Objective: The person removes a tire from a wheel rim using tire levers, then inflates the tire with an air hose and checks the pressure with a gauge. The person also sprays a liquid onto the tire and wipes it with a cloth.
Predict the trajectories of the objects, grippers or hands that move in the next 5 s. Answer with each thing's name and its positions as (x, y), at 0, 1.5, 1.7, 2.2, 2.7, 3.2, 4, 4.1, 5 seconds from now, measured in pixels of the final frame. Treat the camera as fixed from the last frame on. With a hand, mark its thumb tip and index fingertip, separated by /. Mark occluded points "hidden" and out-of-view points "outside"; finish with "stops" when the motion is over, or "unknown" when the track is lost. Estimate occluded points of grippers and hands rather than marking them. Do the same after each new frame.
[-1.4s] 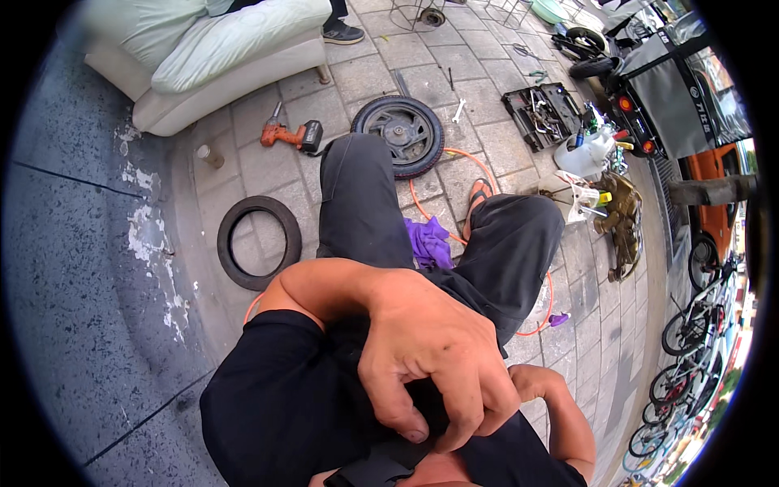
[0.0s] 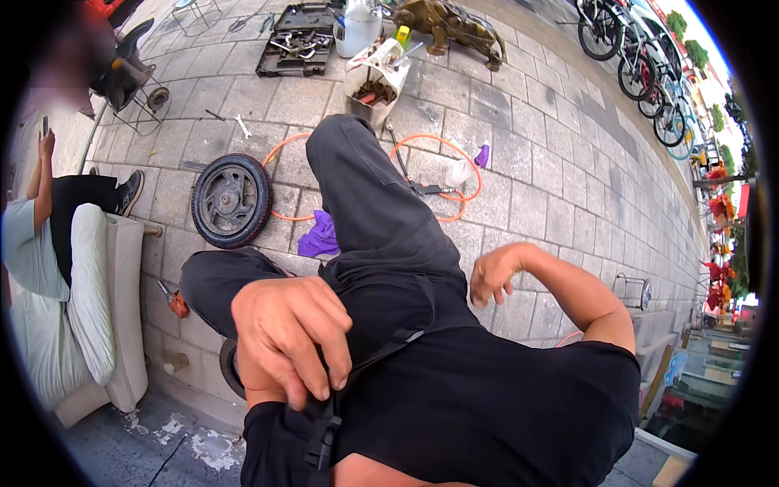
white spray bottle with purple trigger head: (464, 169) (318, 127) (272, 207) (242, 208) (245, 214) (248, 217) stops
left hand: (295, 402)/(324, 390) (103, 218)/(115, 209) (124, 192)/(133, 184) (202, 131)/(199, 144) (151, 154)/(155, 164) (156, 144)/(161, 156) (154, 143)/(159, 156) (153, 143)/(159, 155) (153, 141)/(167, 147)
right hand: (481, 306)/(476, 305) (295, 78)/(297, 74) (246, 173)/(246, 167) (239, 192)/(248, 192) (241, 196)/(249, 197) (245, 195)/(252, 195) (251, 197)/(260, 197) stops

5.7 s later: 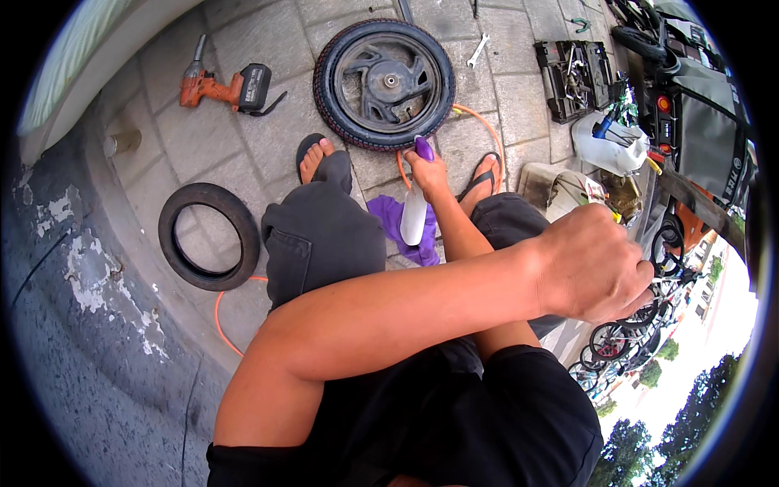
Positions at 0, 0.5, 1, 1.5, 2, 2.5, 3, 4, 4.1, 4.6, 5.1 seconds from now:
white spray bottle with purple trigger head: (415, 202) (409, 209) (392, 204) (375, 179) (373, 147) (384, 121) (398, 113) (443, 115) (444, 116) (453, 137) (455, 162)
left hand: (640, 292)/(617, 277) (639, 295)/(616, 278) (643, 294)/(619, 276) (650, 290)/(623, 271) (674, 265)/(646, 250) (704, 235)/(704, 205) (712, 233)/(715, 198) (699, 238)/(703, 208) (697, 239)/(702, 210) (685, 256)/(687, 228) (663, 263)/(647, 244)
right hand: (407, 152)/(410, 160) (392, 160)/(396, 160) (367, 155)/(374, 160) (346, 126)/(354, 131) (344, 89)/(351, 100) (355, 62)/(363, 72) (372, 49)/(379, 61) (422, 50)/(428, 59) (426, 54)/(432, 64) (447, 77)/(448, 87) (453, 105)/(455, 115)

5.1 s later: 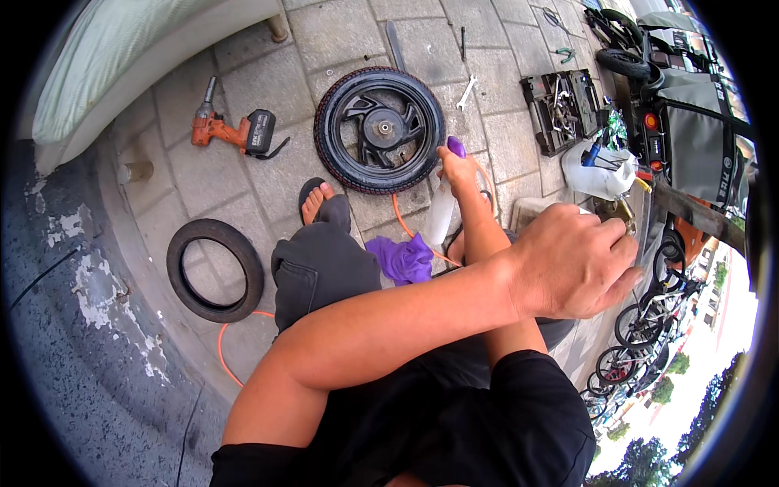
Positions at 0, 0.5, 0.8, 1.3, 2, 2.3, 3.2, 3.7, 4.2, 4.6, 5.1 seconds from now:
white spray bottle with purple trigger head: (443, 202) (428, 229) (418, 243) (409, 249) (371, 190) (442, 201) (481, 207) (481, 206) (483, 204) (472, 202) (472, 202)
left hand: (627, 274)/(609, 259) (619, 279)/(598, 265) (620, 288)/(597, 270) (625, 293)/(598, 273) (627, 292)/(598, 272) (621, 300)/(598, 278) (516, 268)/(523, 255) (502, 275)/(507, 263) (501, 274)/(506, 263) (520, 268)/(527, 259) (598, 249)/(612, 215)
right hand: (440, 149)/(442, 158) (432, 177)/(432, 186) (418, 196)/(418, 201) (392, 204)/(396, 208) (364, 139)/(369, 146) (468, 170)/(476, 164) (481, 200)/(481, 199) (477, 201)/(478, 201) (476, 201)/(479, 200) (412, 208)/(416, 198) (423, 140)/(430, 126)

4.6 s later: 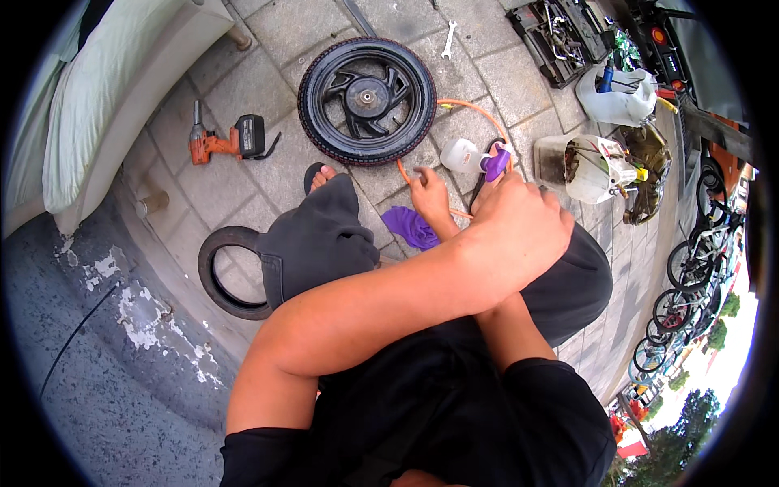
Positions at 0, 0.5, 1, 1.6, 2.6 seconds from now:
left hand: (520, 228)/(527, 215) (589, 195)/(599, 140) (590, 205)/(594, 145) (589, 211)/(596, 162) (592, 206)/(597, 142)
right hand: (414, 176)/(418, 166) (410, 104)/(416, 88) (409, 117)/(419, 103) (361, 157)/(365, 150) (438, 105)/(422, 101)

